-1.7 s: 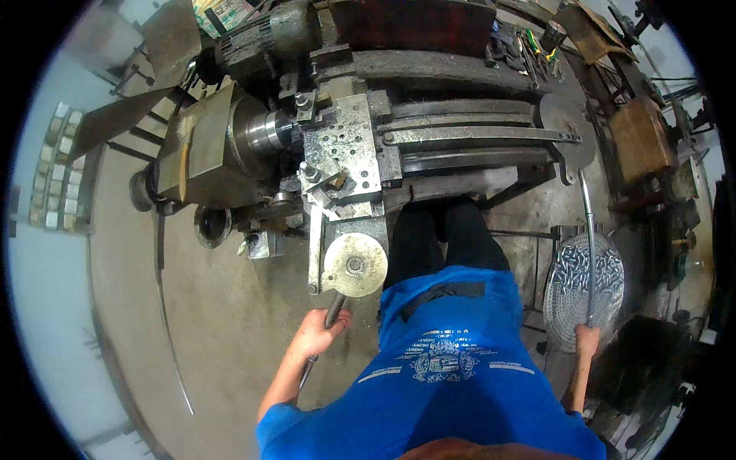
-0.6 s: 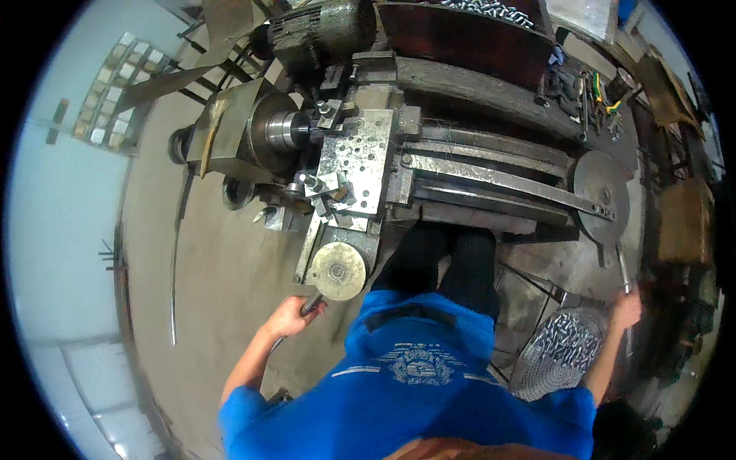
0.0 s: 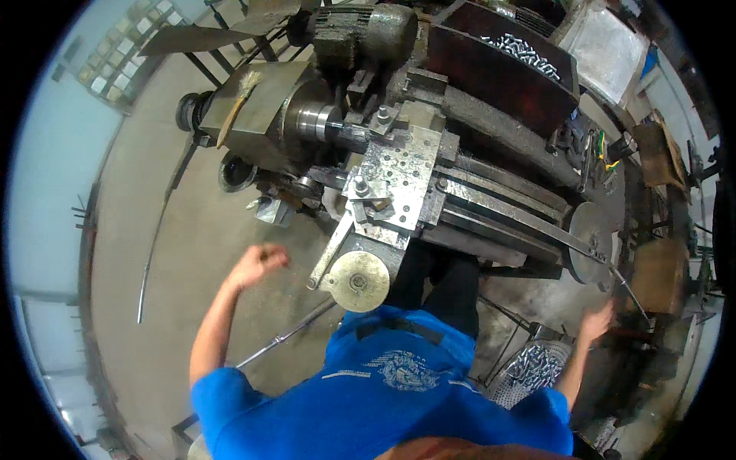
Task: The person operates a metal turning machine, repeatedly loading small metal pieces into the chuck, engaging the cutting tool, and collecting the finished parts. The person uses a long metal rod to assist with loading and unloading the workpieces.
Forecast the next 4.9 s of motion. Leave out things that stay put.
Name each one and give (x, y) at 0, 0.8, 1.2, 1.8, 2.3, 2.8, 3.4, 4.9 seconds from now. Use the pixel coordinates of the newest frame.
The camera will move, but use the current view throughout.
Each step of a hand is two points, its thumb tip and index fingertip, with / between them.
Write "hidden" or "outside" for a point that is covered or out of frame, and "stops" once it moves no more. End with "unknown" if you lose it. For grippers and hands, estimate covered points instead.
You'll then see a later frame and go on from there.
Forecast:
long curved steel clamp lever: (162, 214) (162, 214) (162, 214) (190, 229) (181, 241) stops
wooden-handled brush: (236, 109) (236, 109) (236, 109) (236, 109) (236, 109) (236, 109) (305, 127) hidden
small metal cylinder: (337, 125) (337, 125) (345, 124) (343, 124) (335, 190) (502, 113) hidden hidden
left hand: (285, 260)/(286, 258) (264, 209)/(257, 205) (147, 219)/(145, 218) (195, 278)/(192, 291) (245, 223)/(229, 184) (244, 152)/(228, 129) (291, 152)/(290, 136) (291, 152)/(296, 111)
right hand: (593, 308)/(610, 300) (538, 232)/(539, 210) (364, 136)/(352, 128) (356, 132)/(356, 124) (381, 232)/(349, 196) (516, 141)/(504, 114) (489, 252)/(490, 223) (508, 378)/(514, 368)

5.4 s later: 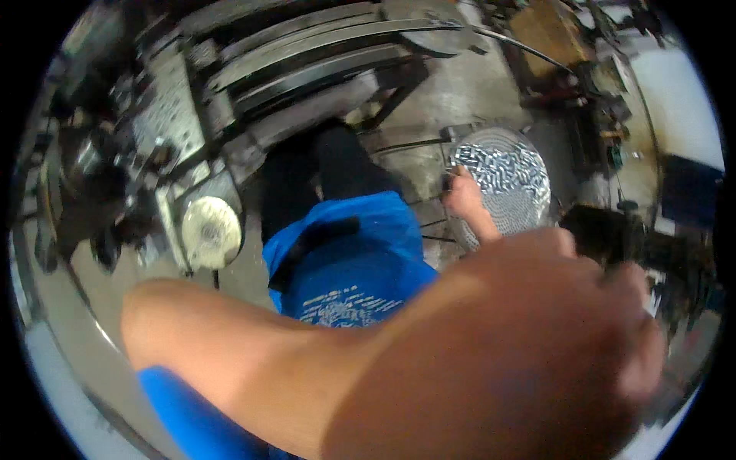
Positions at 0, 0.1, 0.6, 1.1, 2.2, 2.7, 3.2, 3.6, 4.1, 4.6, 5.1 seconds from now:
long curved steel clamp lever: (86, 305) (86, 305) (86, 305) (86, 305) (86, 305) (86, 305) (86, 305) (89, 350) (117, 344) (113, 351) (98, 344)
small metal cylinder: hidden hidden hidden hidden (451, 175) (323, 160) (166, 170) (116, 125) (121, 134) (128, 128) (117, 132)
left hand: (568, 357)/(587, 321) (554, 358)/(579, 319) (288, 212)/(301, 166) (279, 188)/(284, 165) (293, 202)/(297, 182) (319, 171)/(307, 174) (167, 180)/(168, 191) (106, 336)/(98, 327) (151, 353)/(147, 355) (132, 377)/(129, 376) (110, 329)/(105, 324)
right hand: (446, 194)/(449, 181) (445, 197)/(447, 185) (451, 189)/(458, 177) (444, 202)/(450, 190) (452, 193)/(448, 175) (348, 206)/(320, 173) (198, 184)/(182, 176) (131, 125)/(126, 121) (130, 129)/(123, 131) (137, 125)/(129, 127) (146, 98)/(122, 94)

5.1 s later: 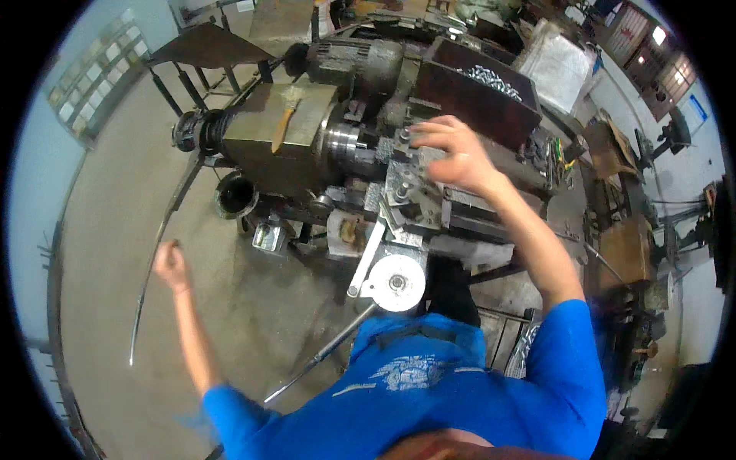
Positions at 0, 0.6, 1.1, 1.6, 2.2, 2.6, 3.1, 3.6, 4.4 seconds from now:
steel lever with large gray disc: (607, 264) (610, 262) (610, 270) (584, 310) (571, 320) (567, 319) (569, 327) stops
perforated steel tool carriage: (415, 190) (415, 190) (401, 189) (397, 183) (399, 183) (394, 183) (395, 187) (399, 187) (403, 187)
left hand: (176, 247)/(176, 239) (249, 244)/(246, 236) (313, 334)/(309, 323) (338, 343)/(332, 333) (338, 342)/(329, 336) (346, 333)/(342, 324) (351, 334)/(351, 330) stops
right hand: (434, 167)/(420, 143) (584, 264)/(583, 252) (602, 272)/(607, 261) (578, 312)/(584, 310) (562, 325)/(570, 319) (555, 366)/(560, 365) (553, 394)/(558, 397) (552, 395)/(557, 400) (547, 396)/(550, 402)

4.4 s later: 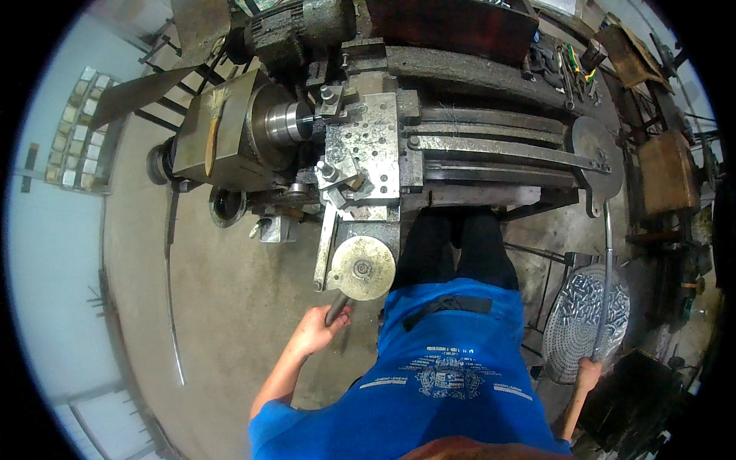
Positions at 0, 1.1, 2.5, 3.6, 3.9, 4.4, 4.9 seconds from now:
long curved steel clamp lever: (168, 274) (168, 274) (168, 274) (168, 274) (168, 274) (168, 274) (184, 273)
steel lever with large gray disc: (608, 278) (604, 279) (596, 276) (648, 248) stops
small switch handle: (255, 230) (255, 230) (255, 230) (247, 231) (262, 219) (239, 228) hidden
left hand: (346, 318)/(348, 311) (345, 318)/(347, 314) (350, 319)/(352, 311) (256, 236)/(245, 232) (270, 216)/(265, 225) (248, 226)/(241, 223) (182, 304)/(192, 313)
right hand: (585, 360)/(590, 365) (576, 364)/(581, 367) (572, 325)/(592, 314) (602, 255)/(619, 241) (575, 265)/(580, 251) (385, 113)/(364, 90) (307, 129)/(302, 125)

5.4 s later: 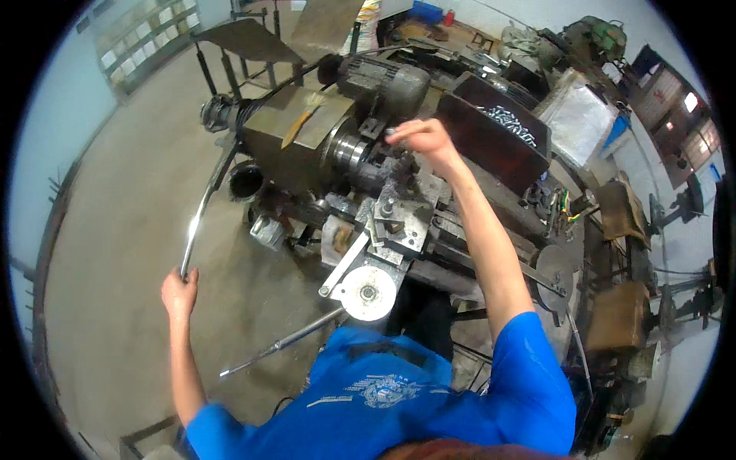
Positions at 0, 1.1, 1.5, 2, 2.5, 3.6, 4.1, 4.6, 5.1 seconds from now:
long curved steel clamp lever: (195, 224) (187, 237) stops
wooden-handled brush: (298, 123) (294, 122) (299, 127) (346, 156) (364, 169) (243, 194) (228, 201) (233, 198) (229, 207)
left hand: (194, 270)/(183, 277) (291, 147)/(282, 131) (297, 151)/(292, 135) (337, 174)/(337, 161) (361, 176)/(361, 171) (244, 198)/(242, 195) (217, 204)/(224, 206) (230, 208)/(229, 201) (226, 216)/(227, 209)
right hand: (406, 144)/(393, 139) (504, 173)/(500, 143) (500, 255)/(495, 235) (497, 283)/(490, 263) (492, 299)/(483, 280) (492, 312)/(483, 296) (485, 312)/(478, 298) (490, 317)/(483, 302) (488, 320)/(482, 305)

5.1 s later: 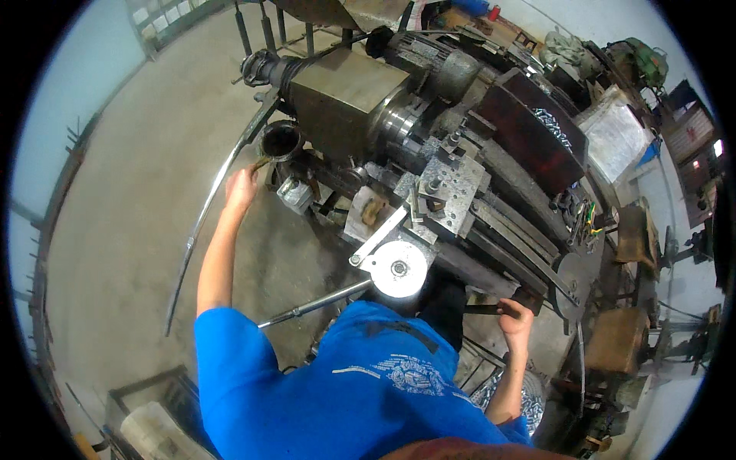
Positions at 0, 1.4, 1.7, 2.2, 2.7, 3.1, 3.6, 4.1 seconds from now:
wooden-handled brush: (260, 164) (309, 87) (347, 68) (325, 93) (357, 79) (361, 87) (362, 76) (347, 85)
left hand: (256, 173)/(257, 165) (290, 101)/(294, 91) (337, 70)/(339, 64) (304, 108)/(307, 98) (340, 87)/(343, 77) (324, 98)/(327, 84) (300, 77)/(299, 62) (249, 103)/(249, 91)
right hand: (505, 316)/(501, 301) (509, 330)/(508, 318) (509, 330)/(510, 317) (510, 332)/(511, 317) (509, 339)/(510, 325) (509, 342)/(516, 326) (518, 389)/(523, 384) (505, 385)/(510, 382)

